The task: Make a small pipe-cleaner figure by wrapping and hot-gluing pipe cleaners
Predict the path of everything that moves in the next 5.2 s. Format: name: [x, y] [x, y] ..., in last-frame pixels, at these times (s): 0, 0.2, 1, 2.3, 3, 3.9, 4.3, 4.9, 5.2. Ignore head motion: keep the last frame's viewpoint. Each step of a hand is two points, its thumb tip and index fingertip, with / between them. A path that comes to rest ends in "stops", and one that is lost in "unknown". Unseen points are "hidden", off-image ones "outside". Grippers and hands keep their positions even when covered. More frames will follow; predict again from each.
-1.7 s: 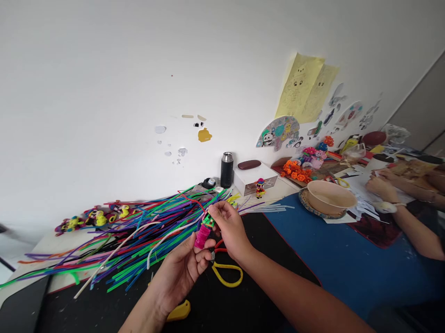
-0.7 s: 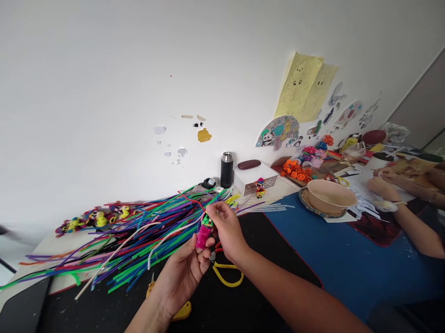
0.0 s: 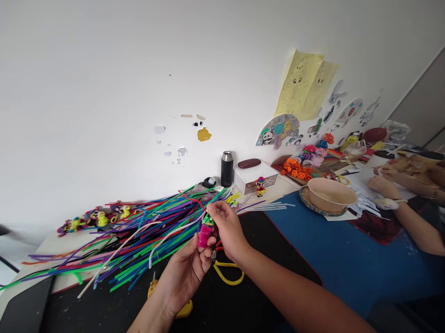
right hand: [208, 203]/[212, 212] [208, 203]/[212, 212] [209, 204]/[212, 213] [217, 201]/[217, 216] stops

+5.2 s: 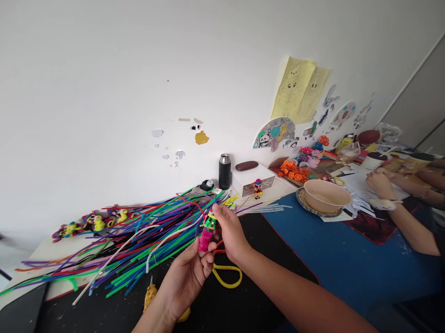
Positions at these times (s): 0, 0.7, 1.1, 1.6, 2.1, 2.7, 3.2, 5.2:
magenta pipe-cleaner figure body: [205, 240] [205, 241] [205, 239] [203, 238] [201, 237] [201, 237] [195, 232] [195, 234]
green multicolored pipe-cleaner figure head: [210, 222] [210, 222] [216, 219] [236, 225] [237, 229] stops
left hand: [202, 240]/[208, 238] [203, 240]/[208, 238] [201, 240]/[206, 239] [199, 238]/[204, 240] [197, 236]/[205, 238] [200, 233]/[204, 237] [195, 229]/[197, 233] [198, 239]/[193, 232]
right hand: [214, 204]/[216, 220] [213, 205]/[214, 220] [221, 201]/[220, 215] [235, 211]/[238, 223] [232, 221]/[238, 226] [225, 221]/[225, 225] [205, 231]/[204, 229] [213, 221]/[214, 231]

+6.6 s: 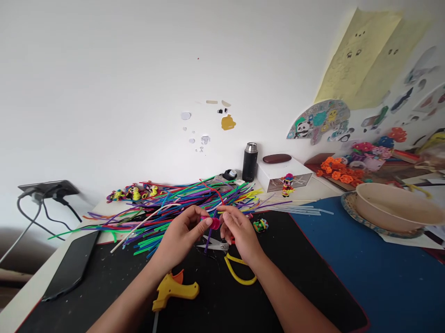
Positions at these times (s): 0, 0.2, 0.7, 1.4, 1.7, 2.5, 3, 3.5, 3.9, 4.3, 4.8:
left hand: [214, 218]/[208, 221] [216, 219]/[209, 223] [210, 218]/[214, 215] [215, 217]/[210, 223] [215, 218]/[206, 224] [208, 217]/[210, 218] [214, 225]/[210, 231] [215, 222]/[213, 225] [213, 215]/[211, 228] [212, 215]/[213, 226] [212, 219]/[212, 221]
right hand: [223, 212]/[217, 211] [214, 221]/[211, 222] [219, 216]/[217, 226] [214, 219]/[211, 229] [206, 230]/[207, 230] [209, 227]/[206, 232] [203, 233]/[205, 233] [208, 230]/[207, 231] [205, 233]/[205, 235] stops

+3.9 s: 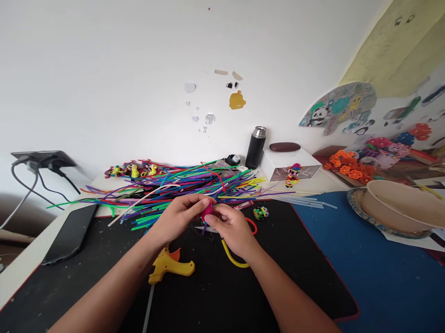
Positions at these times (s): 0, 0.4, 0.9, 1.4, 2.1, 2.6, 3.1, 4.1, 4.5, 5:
left hand: [213, 200]/[211, 212] [212, 199]/[212, 211] [213, 204]/[212, 205] [216, 211]/[210, 215] [215, 206]/[208, 213] [215, 210]/[210, 199] [218, 214]/[215, 206] [216, 214]/[213, 219] [216, 215]/[209, 223] [218, 214]/[209, 221]
right hand: [204, 217]/[203, 219] [203, 216]/[203, 217] [203, 217]/[202, 217] [204, 214]/[202, 219] [214, 204]/[209, 205] [216, 202]/[211, 200] [215, 202]/[215, 206] [215, 204]/[214, 209] [215, 204]/[213, 211] [219, 200]/[212, 207]

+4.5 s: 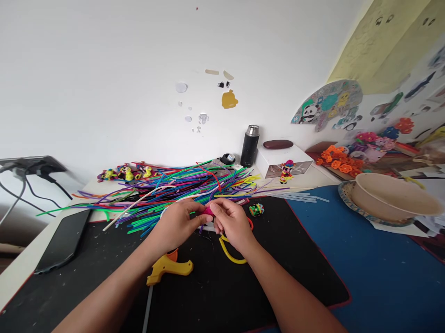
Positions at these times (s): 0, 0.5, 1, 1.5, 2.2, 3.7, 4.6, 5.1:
left hand: [212, 214]/[205, 222] [214, 213]/[205, 220] [214, 207]/[213, 220] [217, 215]/[213, 222] [216, 215]/[218, 217] [220, 217]/[218, 223] [220, 214]/[218, 222] [219, 214]/[215, 221]
right hand: [210, 202]/[208, 209] [214, 199]/[208, 206] [218, 197]/[209, 204] [216, 199]/[205, 204] [214, 200]/[216, 205] [212, 203]/[214, 211] [215, 199]/[218, 207] [221, 193]/[216, 202]

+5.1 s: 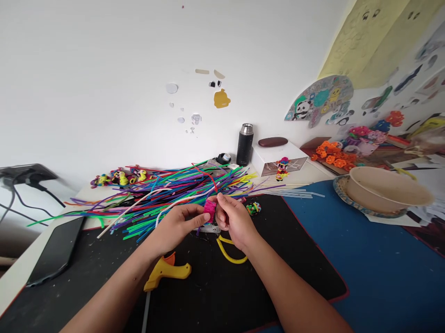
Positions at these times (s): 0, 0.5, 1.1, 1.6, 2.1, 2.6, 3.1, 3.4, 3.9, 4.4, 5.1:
left hand: [214, 215]/[211, 222] [211, 217]/[208, 224] [210, 217]/[209, 224] [211, 216]/[204, 225] [212, 218]/[211, 224] [212, 220]/[214, 222] [213, 218]/[213, 218] [210, 212]/[204, 212] [213, 213]/[207, 217] stops
right hand: [216, 194]/[211, 203] [209, 200]/[209, 206] [208, 202]/[209, 208] [209, 202]/[208, 209] [211, 200]/[208, 210] [214, 196]/[214, 211] [217, 194]/[215, 207] [218, 192]/[219, 203] stops

